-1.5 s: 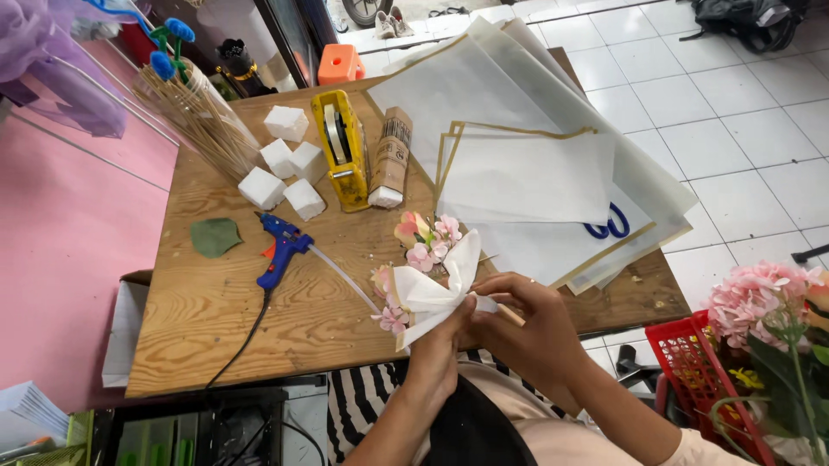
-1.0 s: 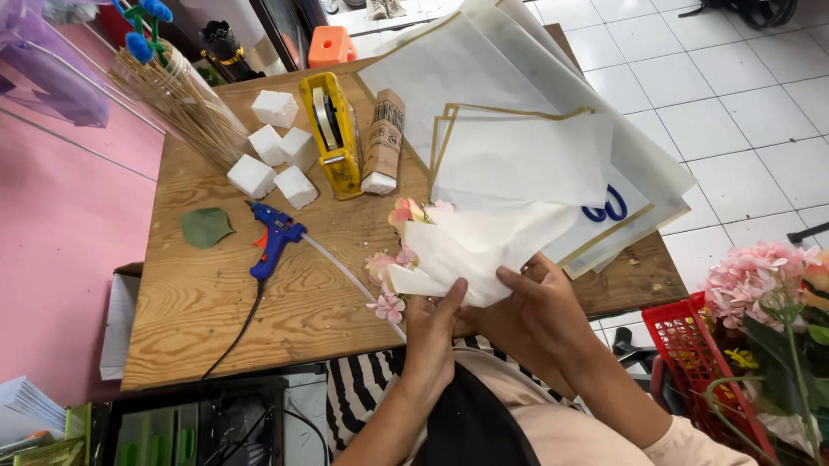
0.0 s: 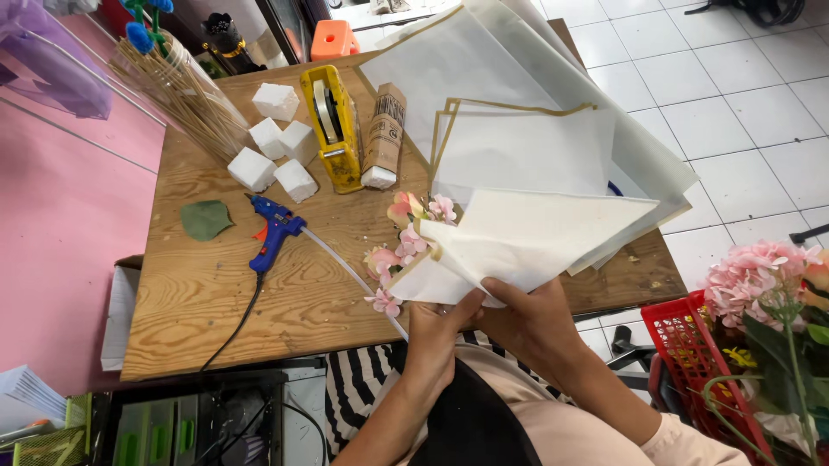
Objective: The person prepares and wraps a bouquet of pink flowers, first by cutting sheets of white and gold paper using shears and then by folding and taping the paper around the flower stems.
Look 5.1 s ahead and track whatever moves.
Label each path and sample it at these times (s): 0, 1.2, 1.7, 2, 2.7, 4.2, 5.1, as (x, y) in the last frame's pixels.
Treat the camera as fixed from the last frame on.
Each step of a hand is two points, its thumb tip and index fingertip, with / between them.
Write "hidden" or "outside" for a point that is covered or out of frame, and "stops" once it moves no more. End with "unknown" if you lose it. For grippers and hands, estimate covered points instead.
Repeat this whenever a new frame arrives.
white gold-edged wrapping paper sheet: (499, 249) (462, 290) (482, 291) (484, 259) (490, 275) (472, 281) (449, 275)
left hand: (485, 285)/(473, 271) (477, 299)/(461, 275) (482, 305)/(464, 276) (484, 299)/(467, 275) (485, 298)/(477, 278) (472, 297)/(467, 276) (457, 283)/(445, 263)
right hand: (470, 285)/(490, 240) (492, 303)/(486, 300) (496, 298)/(499, 251) (499, 249)/(513, 223) (470, 305)/(480, 266) (601, 237)/(537, 226) (514, 274)/(503, 230)

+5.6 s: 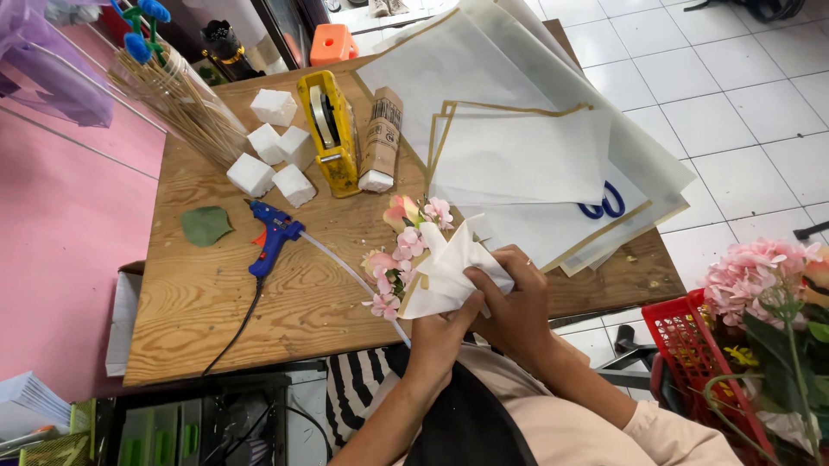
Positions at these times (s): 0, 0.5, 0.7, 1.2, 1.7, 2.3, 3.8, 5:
white gold-edged wrapping paper sheet: (448, 272) (439, 275) (435, 277) (478, 289) (468, 306) (439, 256) (460, 287) (310, 236)
pink flower bouquet with brown paper base: (408, 259) (408, 259) (408, 259) (408, 259) (408, 259) (408, 259) (409, 230) (294, 215)
left hand: (474, 288)/(462, 262) (467, 286)/(444, 264) (470, 284)/(453, 273) (484, 322)/(466, 289) (456, 257)/(452, 245) (446, 315)/(444, 300) (487, 300)/(469, 278) (347, 221)/(353, 223)
right hand: (463, 278)/(467, 273) (474, 281)/(483, 283) (481, 291)/(469, 289) (520, 298)/(511, 305) (512, 320)/(511, 330) (465, 290)/(472, 297) (501, 320)/(486, 300) (322, 147)/(332, 148)

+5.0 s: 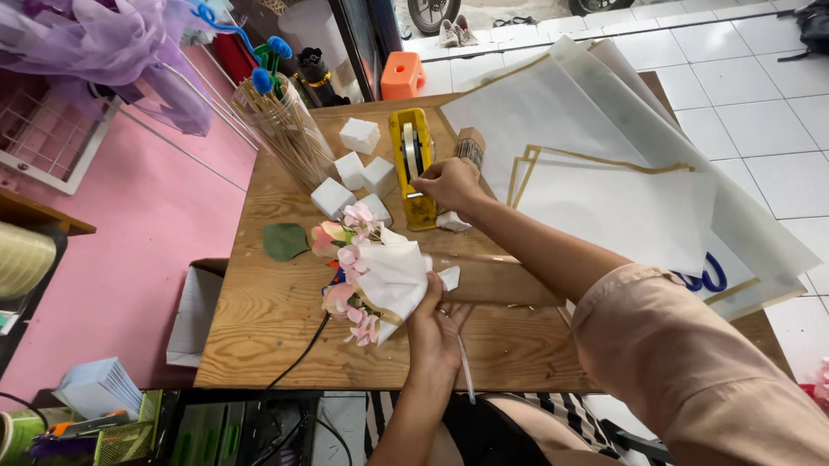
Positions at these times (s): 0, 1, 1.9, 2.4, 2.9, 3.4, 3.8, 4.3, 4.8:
white gold-edged wrapping paper sheet: (394, 276) (399, 261) (396, 277) (383, 282) (402, 280) (448, 277) (437, 279) (459, 277) (491, 284)
pink flower bouquet with brown paper base: (417, 277) (417, 255) (438, 274) (421, 285) (421, 276) (468, 280) (458, 279) (485, 289) (514, 300)
left hand: (434, 267)/(434, 266) (431, 243)/(448, 250) (434, 275)/(436, 272) (421, 285)/(419, 280) (443, 283)/(429, 266) (486, 288)/(486, 281) (474, 281)/(481, 285) (497, 283)/(484, 283) (532, 307)/(517, 299)
right hand: (410, 186)/(418, 187) (448, 285)/(455, 293) (432, 179)/(404, 207) (416, 204)/(404, 214) (445, 234)/(440, 243) (485, 290)/(477, 300) (510, 320)/(481, 310) (515, 326)/(517, 306) (534, 330)/(536, 326)

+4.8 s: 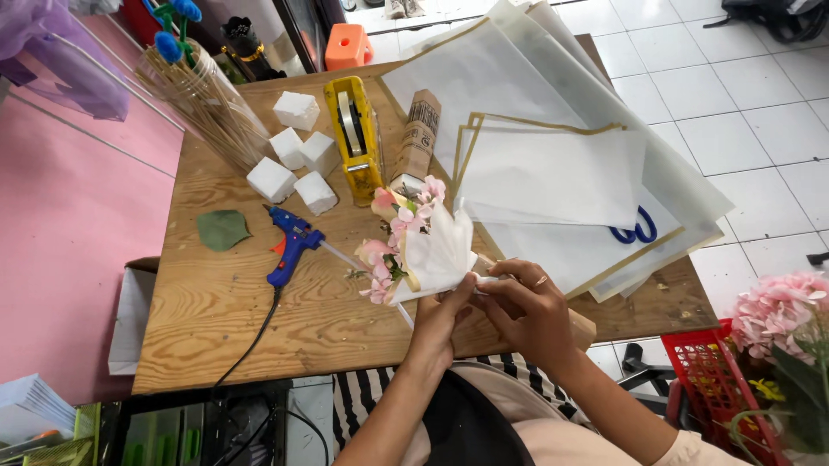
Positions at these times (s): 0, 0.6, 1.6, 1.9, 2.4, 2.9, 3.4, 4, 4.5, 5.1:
white gold-edged wrapping paper sheet: (438, 252) (357, 256) (339, 213) (335, 221) (319, 228) (330, 225) (316, 231) (395, 240) (446, 255) (480, 247)
pink flower bouquet with brown paper base: (447, 259) (386, 261) (376, 218) (374, 225) (371, 227) (373, 233) (360, 228) (425, 240) (459, 266) (427, 243)
left hand: (479, 271)/(466, 266) (396, 253)/(403, 258) (363, 204)/(388, 210) (368, 206)/(377, 220) (348, 219)/(365, 226) (370, 238)/(358, 230) (350, 223)/(346, 223) (438, 251)/(414, 237) (474, 274)/(455, 255) (457, 295)/(453, 285)
right hand: (481, 294)/(482, 289) (406, 230)/(405, 224) (396, 256)/(393, 254) (391, 253)/(396, 258) (390, 194)/(385, 169) (360, 195)/(358, 180) (348, 199)/(352, 184) (442, 286)/(435, 264) (478, 305)/(527, 243) (604, 180)/(631, 164)

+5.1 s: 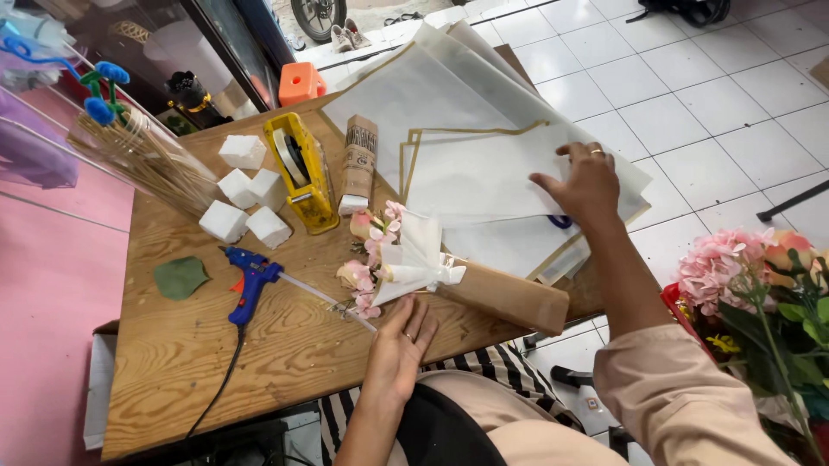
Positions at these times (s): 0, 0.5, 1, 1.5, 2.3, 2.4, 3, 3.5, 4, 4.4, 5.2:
white gold-edged wrapping paper sheet: (414, 256) (414, 256) (414, 256) (414, 256) (414, 256) (414, 256) (414, 256) (414, 256) (414, 256) (405, 253) (381, 251)
pink flower bouquet with brown paper base: (444, 272) (444, 272) (444, 272) (444, 272) (444, 272) (444, 272) (444, 272) (444, 272) (444, 272) (387, 263) (384, 251)
white gold-edged wrapping paper sheet: (492, 175) (519, 155) (496, 281) (519, 313) (495, 275) (499, 274) (529, 281) (499, 299) (497, 299) (495, 306) (467, 323)
left hand: (409, 303)/(406, 294) (430, 321)/(439, 315) (392, 312)/(415, 274) (452, 313)/(463, 288) (433, 318)/(407, 327) (450, 324)/(428, 310) (447, 321)/(446, 316) (422, 313)/(424, 309) (428, 308)/(429, 303) (422, 301)/(423, 292) (405, 272)/(402, 258)
right hand: (527, 174)/(550, 156) (588, 157)/(588, 152) (483, 375)/(488, 375) (466, 313)/(447, 277) (516, 234)/(511, 218) (523, 234)/(517, 211) (506, 231)/(509, 224) (468, 238)/(459, 221) (447, 253)/(440, 244) (444, 257)/(440, 235) (430, 255)/(435, 232)

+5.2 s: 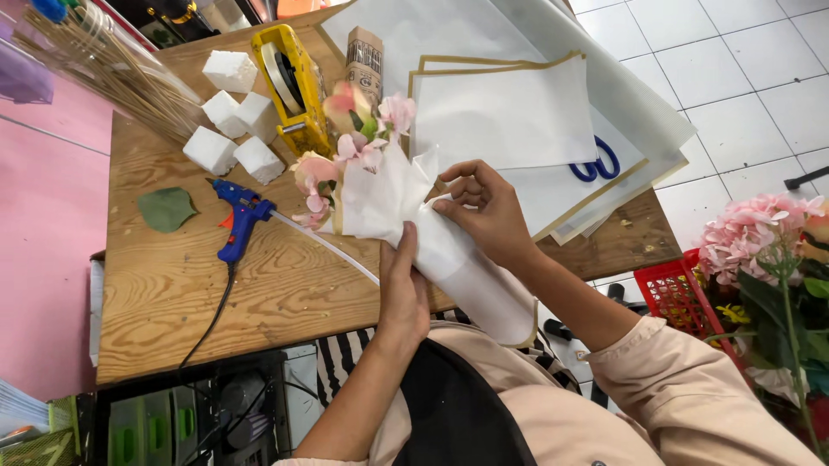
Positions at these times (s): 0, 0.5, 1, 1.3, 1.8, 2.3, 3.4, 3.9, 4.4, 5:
white gold-edged wrapping paper sheet: (385, 194) (392, 201) (379, 204) (371, 211) (331, 222) (263, 240) (247, 210) (232, 223) (225, 237) (190, 231)
pink flower bouquet with brown paper base: (389, 194) (396, 202) (392, 206) (384, 208) (341, 207) (302, 235) (290, 204) (280, 216) (287, 228) (257, 225)
white gold-edged wrapping paper sheet: (474, 278) (483, 291) (476, 304) (467, 299) (445, 288) (417, 241) (400, 184) (381, 175) (403, 187) (360, 179)
left hand: (410, 219)/(408, 203) (451, 219)/(427, 207) (437, 218)/(425, 210) (434, 227)/(412, 210) (399, 229)/(362, 205) (341, 219)/(343, 204) (283, 190)/(338, 176) (288, 193)/(322, 188) (293, 204)/(326, 195) (257, 193)/(275, 191)
right hand: (439, 202)/(447, 176) (447, 205)/(456, 181) (441, 214)/(460, 199) (434, 211)/(436, 208) (405, 276)/(393, 228) (363, 245)/(333, 212) (352, 254)/(359, 254) (337, 232)/(351, 230) (299, 149)/(292, 105) (300, 164)/(303, 172)

